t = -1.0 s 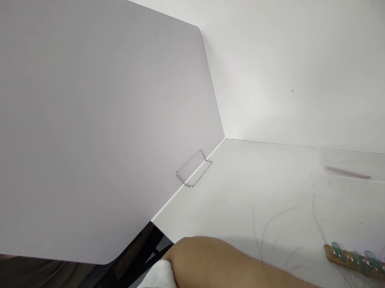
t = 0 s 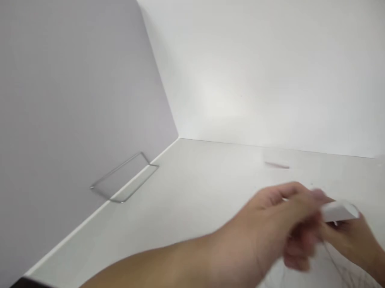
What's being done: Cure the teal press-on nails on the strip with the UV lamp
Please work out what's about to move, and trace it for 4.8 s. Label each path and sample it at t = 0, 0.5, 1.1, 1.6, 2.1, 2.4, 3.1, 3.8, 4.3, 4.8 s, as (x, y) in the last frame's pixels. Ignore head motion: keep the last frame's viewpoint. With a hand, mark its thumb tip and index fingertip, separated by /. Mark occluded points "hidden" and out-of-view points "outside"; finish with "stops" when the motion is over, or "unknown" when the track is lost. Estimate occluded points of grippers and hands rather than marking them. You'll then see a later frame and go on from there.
white handheld UV lamp: (337, 212) (324, 211) (326, 210) (321, 207) (328, 210) (330, 212) (348, 198) (335, 199) (327, 197) (326, 195)
left hand: (331, 198)/(315, 228) (282, 162)/(283, 194) (264, 205)/(247, 213) (260, 204)/(245, 212) (259, 199)/(253, 218) (252, 197)/(267, 197) (244, 198)/(264, 198) (249, 198)/(262, 200) stops
right hand: (317, 225)/(315, 226) (304, 210)/(314, 223) (304, 208)/(319, 224) (299, 206)/(314, 220) (301, 206)/(315, 219) (303, 205)/(316, 219) (344, 175)/(339, 193) (331, 184)/(328, 195) (320, 186)/(329, 195) (324, 188)/(326, 192)

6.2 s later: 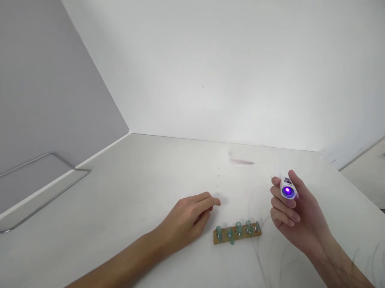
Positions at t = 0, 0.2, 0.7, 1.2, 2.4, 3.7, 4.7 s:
white handheld UV lamp: (288, 186) (289, 187) (288, 185) (259, 217) (260, 218) (263, 223) (264, 214)
left hand: (204, 207)/(220, 207) (204, 208)/(220, 208) (204, 208)/(221, 208) (204, 209)/(221, 208) (206, 209)/(220, 212) (206, 210)/(217, 216) (206, 210)/(217, 216)
right hand: (286, 174)/(279, 183) (288, 173)/(280, 182) (290, 173)/(279, 183) (240, 226)/(251, 233) (241, 226)/(253, 234) (245, 227)/(250, 226) (250, 218)/(258, 217)

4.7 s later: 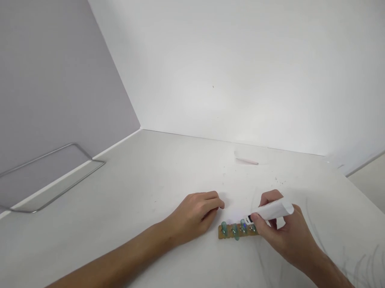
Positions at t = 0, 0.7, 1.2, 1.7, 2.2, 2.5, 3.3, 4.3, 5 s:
white handheld UV lamp: (269, 212) (260, 227) (277, 211) (272, 208) (275, 202) (274, 203) (264, 214) (264, 220) (264, 218)
left hand: (212, 206)/(222, 212) (213, 205)/(224, 212) (213, 205)/(223, 212) (213, 205)/(223, 212) (213, 207)/(222, 214) (213, 207)/(221, 215) (214, 207)/(222, 214) (214, 206)/(223, 213) (212, 199)/(227, 202)
right hand: (255, 215)/(263, 215) (245, 229)/(255, 231) (263, 211)/(271, 218) (261, 211)/(269, 217) (264, 207)/(274, 214) (264, 207)/(271, 214) (250, 220)/(250, 215) (252, 227)/(250, 223) (252, 225)/(255, 216)

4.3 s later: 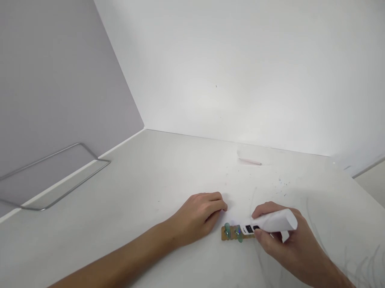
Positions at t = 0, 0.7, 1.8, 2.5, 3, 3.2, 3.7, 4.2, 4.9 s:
white handheld UV lamp: (268, 223) (268, 221) (285, 214) (288, 209) (291, 207) (292, 205) (291, 207) (291, 209) (286, 210)
left hand: (217, 207)/(225, 215) (215, 201)/(230, 204) (241, 255)/(265, 253) (230, 239)/(255, 232) (219, 204)/(210, 222) (220, 207)/(205, 226) stops
right hand: (256, 231)/(254, 226) (256, 229)/(259, 219) (282, 199)/(275, 203) (284, 195)/(281, 198) (288, 194)/(283, 196) (289, 193)/(285, 195) (288, 195)/(284, 196) (289, 197)/(285, 198) (280, 204)/(281, 205)

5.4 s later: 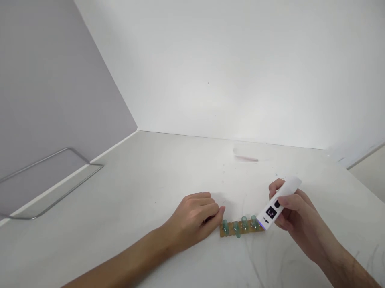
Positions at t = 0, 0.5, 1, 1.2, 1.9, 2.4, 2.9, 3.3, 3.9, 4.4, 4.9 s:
white handheld UV lamp: (279, 203) (280, 199) (280, 197) (280, 197) (281, 199) (280, 199) (280, 199) (277, 205) (271, 214) (267, 218) (267, 218)
left hand: (220, 207)/(204, 229) (220, 208)/(203, 226) (221, 208)/(204, 224) (221, 208)/(203, 224) (221, 208)/(203, 225) (220, 208)/(205, 229) (221, 208)/(204, 227) (221, 209)/(204, 229) (224, 227)/(217, 244) (236, 239)/(239, 224) (238, 240)/(239, 224)
right hand: (274, 197)/(273, 201) (279, 189)/(277, 194) (279, 189)/(278, 194) (279, 190)/(278, 195) (277, 194)/(276, 197) (277, 194)/(277, 197) (276, 195)/(275, 198) (268, 206)/(271, 204) (261, 222)/(263, 212) (257, 226)/(259, 220) (257, 224)/(259, 219)

